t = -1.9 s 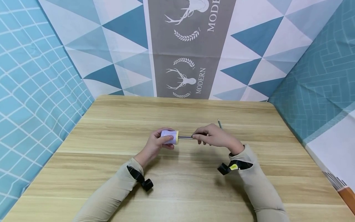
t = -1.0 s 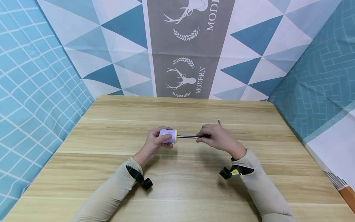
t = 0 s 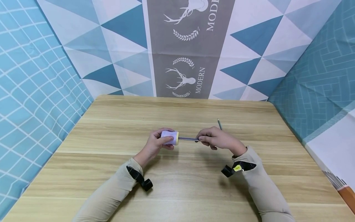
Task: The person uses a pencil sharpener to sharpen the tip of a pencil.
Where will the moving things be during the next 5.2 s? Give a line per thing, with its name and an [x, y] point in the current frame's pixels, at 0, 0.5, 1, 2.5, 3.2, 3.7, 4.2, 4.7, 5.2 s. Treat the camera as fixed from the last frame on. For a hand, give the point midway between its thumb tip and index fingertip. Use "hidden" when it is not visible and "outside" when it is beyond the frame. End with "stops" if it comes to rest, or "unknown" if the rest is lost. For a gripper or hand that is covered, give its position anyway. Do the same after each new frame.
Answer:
black and silver striped pencil: [193, 139] [193, 139] [193, 138] [193, 142] [195, 144] [196, 145] [199, 145] [202, 143] [196, 142]

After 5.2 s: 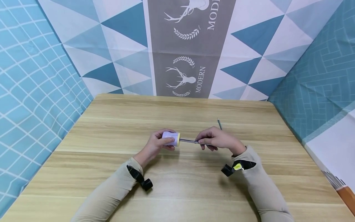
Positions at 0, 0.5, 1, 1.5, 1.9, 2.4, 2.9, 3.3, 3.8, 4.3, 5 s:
black and silver striped pencil: [196, 142] [192, 142] [190, 139] [191, 139] [192, 141] [191, 140] [189, 139] [185, 138] [187, 139] [194, 140] [187, 138]
right hand: [195, 143] [189, 142] [187, 141] [187, 144] [190, 143] [188, 141] [186, 140] [184, 141] [188, 141] [188, 141] [185, 140]

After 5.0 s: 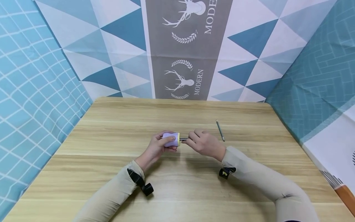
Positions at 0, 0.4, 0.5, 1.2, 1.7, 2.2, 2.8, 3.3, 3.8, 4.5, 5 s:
black and silver striped pencil: [186, 139] [186, 140] [188, 140] [197, 143] [188, 139] [188, 140] [196, 144] [190, 140] [184, 139] [192, 143] [197, 145]

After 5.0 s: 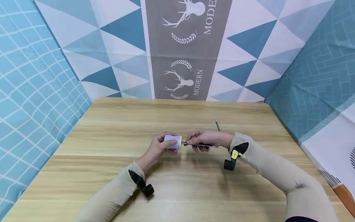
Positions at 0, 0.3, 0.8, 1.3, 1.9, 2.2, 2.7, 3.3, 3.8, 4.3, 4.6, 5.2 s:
black and silver striped pencil: [196, 145] [194, 140] [186, 141] [192, 143] [195, 143] [193, 142] [188, 140] [188, 139] [195, 142] [197, 143] stops
right hand: [184, 146] [184, 142] [184, 143] [185, 145] [186, 146] [185, 141] [186, 142] [187, 143] [187, 143] [187, 143] [189, 145] [191, 147]

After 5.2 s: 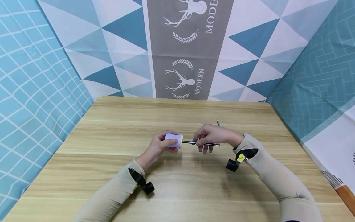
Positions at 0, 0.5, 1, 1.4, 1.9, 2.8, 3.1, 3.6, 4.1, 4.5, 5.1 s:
black and silver striped pencil: [199, 144] [204, 143] [207, 142] [207, 142] [203, 143] [190, 138] [191, 140] [197, 143] [192, 138] [189, 139] [197, 143]
right hand: [192, 146] [200, 145] [204, 144] [203, 143] [200, 145] [186, 139] [188, 142] [191, 145] [190, 139] [187, 140] [190, 145]

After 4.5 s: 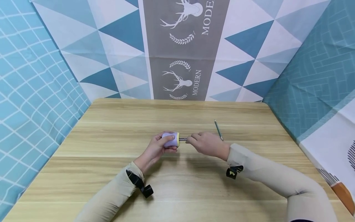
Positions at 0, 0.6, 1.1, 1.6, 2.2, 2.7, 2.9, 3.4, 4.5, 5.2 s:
black and silver striped pencil: [187, 139] [195, 144] [189, 138] [190, 142] [192, 142] [187, 139] [186, 140] [183, 141] [186, 139] [192, 144]

